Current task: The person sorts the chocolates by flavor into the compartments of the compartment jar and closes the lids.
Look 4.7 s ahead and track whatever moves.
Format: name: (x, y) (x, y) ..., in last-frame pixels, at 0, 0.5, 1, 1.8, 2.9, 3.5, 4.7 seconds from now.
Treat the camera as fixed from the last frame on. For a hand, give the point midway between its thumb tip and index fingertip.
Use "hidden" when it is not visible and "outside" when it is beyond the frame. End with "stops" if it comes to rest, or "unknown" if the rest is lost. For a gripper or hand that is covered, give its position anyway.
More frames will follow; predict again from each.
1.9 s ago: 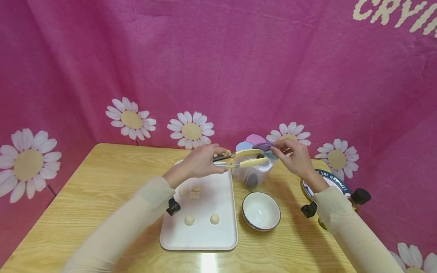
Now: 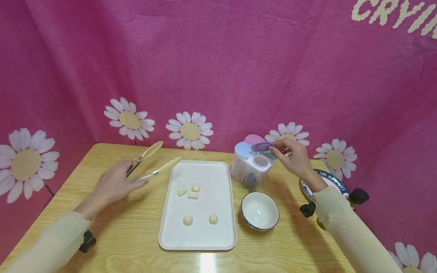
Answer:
yellow-tipped metal tongs: (145, 168) (128, 177) (126, 184) stops
left hand: (149, 170) (131, 179) (129, 188) (193, 157) (257, 149) (258, 160) (259, 165)
right hand: (273, 148) (273, 148) (273, 149) (273, 148) (272, 151) (270, 161) (270, 165)

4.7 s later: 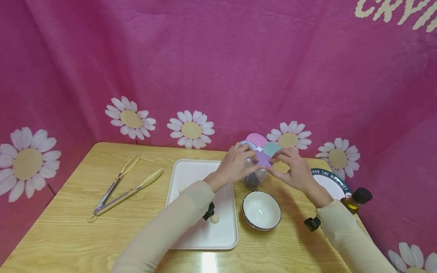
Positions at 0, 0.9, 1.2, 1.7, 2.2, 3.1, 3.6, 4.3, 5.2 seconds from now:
left hand: (260, 165) (265, 164) (256, 161) (246, 152) (254, 157) (255, 160) (256, 159) (253, 155) (238, 156)
right hand: (271, 164) (270, 148) (273, 153) (271, 164) (266, 163) (264, 163) (265, 161) (273, 154) (274, 149)

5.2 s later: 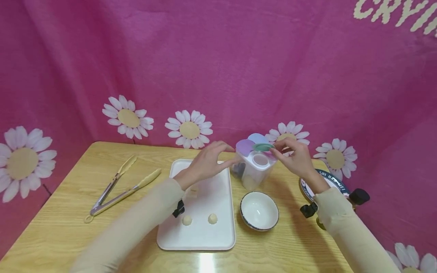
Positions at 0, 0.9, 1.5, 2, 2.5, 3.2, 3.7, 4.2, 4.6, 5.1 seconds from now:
yellow-tipped metal tongs: (123, 187) (123, 187) (123, 186) (123, 186) (131, 178) (151, 192) (150, 197) (153, 195) (155, 191) (173, 177)
rounded white chocolate: (181, 190) (181, 190) (181, 190) (181, 190) (181, 190) (181, 190) (181, 190) (181, 191) (184, 185) (203, 169)
left hand: (236, 156) (141, 169) (126, 183) (129, 183) (135, 178) (153, 192) (154, 196) (156, 194) (158, 191) (175, 178)

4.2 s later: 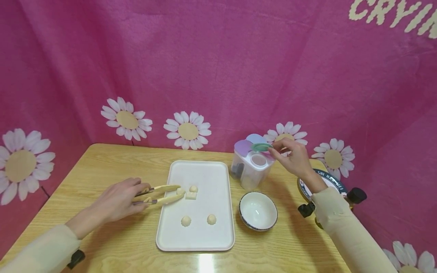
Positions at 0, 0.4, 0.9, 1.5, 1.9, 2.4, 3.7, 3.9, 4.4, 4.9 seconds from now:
yellow-tipped metal tongs: (152, 196) (154, 191) (171, 177) (215, 162) (229, 160) (229, 160) (160, 196) (160, 198) (162, 203) (172, 198)
rounded white chocolate: (180, 192) (183, 185) (202, 170) (244, 156) (258, 157) (248, 183) stops
rectangular white chocolate: (191, 196) (191, 196) (191, 196) (191, 196) (191, 196) (191, 196) (191, 196) (191, 196) (194, 198) (203, 192)
left hand: (155, 195) (157, 192) (174, 179) (214, 163) (228, 161) (228, 161) (162, 196) (163, 198) (166, 202) (174, 198)

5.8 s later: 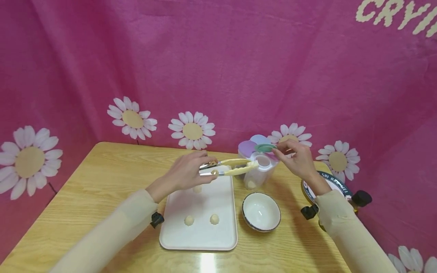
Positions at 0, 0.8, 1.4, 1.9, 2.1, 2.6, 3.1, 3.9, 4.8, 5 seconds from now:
yellow-tipped metal tongs: (222, 168) (233, 160) (210, 164) (186, 176) (180, 182) (174, 191) (174, 192) (198, 179) (235, 159) (236, 158)
rectangular white chocolate: (253, 164) (264, 158) (252, 183) stops
rounded white chocolate: (197, 189) (197, 189) (197, 189) (197, 189) (197, 189) (197, 189) (198, 189) (224, 175) (263, 157) (262, 157)
left hand: (220, 169) (232, 160) (211, 164) (188, 176) (181, 182) (176, 189) (175, 191) (200, 180) (235, 159) (236, 158)

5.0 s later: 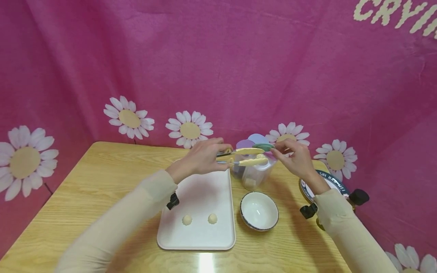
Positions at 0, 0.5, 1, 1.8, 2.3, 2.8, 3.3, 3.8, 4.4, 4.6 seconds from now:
yellow-tipped metal tongs: (234, 158) (222, 164) (191, 177) (158, 210) (156, 225) (159, 224) (171, 205) (198, 180) (226, 161) (232, 159)
rounded white chocolate: (260, 156) (253, 176) stops
rounded white chocolate: (187, 220) (187, 220) (187, 220) (187, 220) (187, 220) (189, 219) (202, 198) (228, 175) (255, 157) (260, 154)
left hand: (234, 157) (220, 164) (190, 178) (160, 210) (158, 223) (161, 221) (173, 203) (198, 180) (225, 162) (230, 161)

